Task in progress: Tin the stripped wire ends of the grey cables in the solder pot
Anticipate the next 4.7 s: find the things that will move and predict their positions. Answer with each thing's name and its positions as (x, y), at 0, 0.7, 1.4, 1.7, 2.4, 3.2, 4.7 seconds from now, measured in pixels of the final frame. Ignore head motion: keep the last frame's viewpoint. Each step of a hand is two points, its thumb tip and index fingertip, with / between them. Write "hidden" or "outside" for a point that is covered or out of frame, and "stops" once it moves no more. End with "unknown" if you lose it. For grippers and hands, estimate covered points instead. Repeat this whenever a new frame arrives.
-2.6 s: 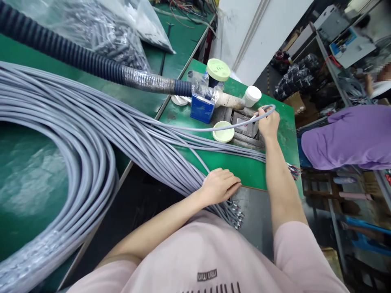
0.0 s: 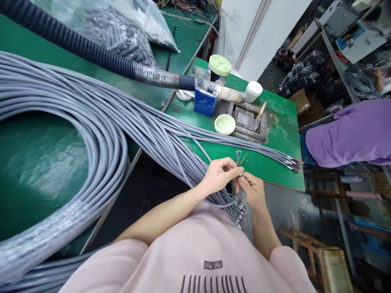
grey cable with stripped coloured wire ends: (240, 190) (241, 192) (241, 193) (241, 193) (241, 193) (241, 193) (243, 183)
left hand: (245, 168)/(236, 173) (241, 163)/(236, 169) (240, 164)/(237, 170) (240, 165)/(236, 171) (239, 167)/(238, 172) (238, 162)/(236, 174) (238, 168)/(235, 170)
right hand: (239, 177)/(235, 184) (238, 176)/(233, 182) (236, 178)/(234, 185) (236, 180)/(235, 185) (236, 180)/(234, 185) (237, 180)/(236, 187) (238, 162)/(235, 166)

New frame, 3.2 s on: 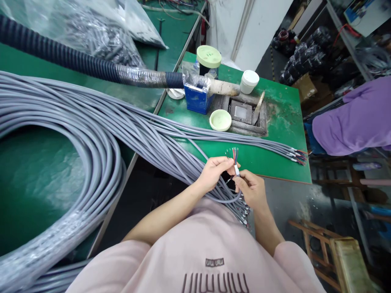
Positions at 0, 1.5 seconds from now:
grey cable with stripped coloured wire ends: (239, 191) (240, 182)
right hand: (235, 178)/(235, 185) (234, 159)/(232, 164)

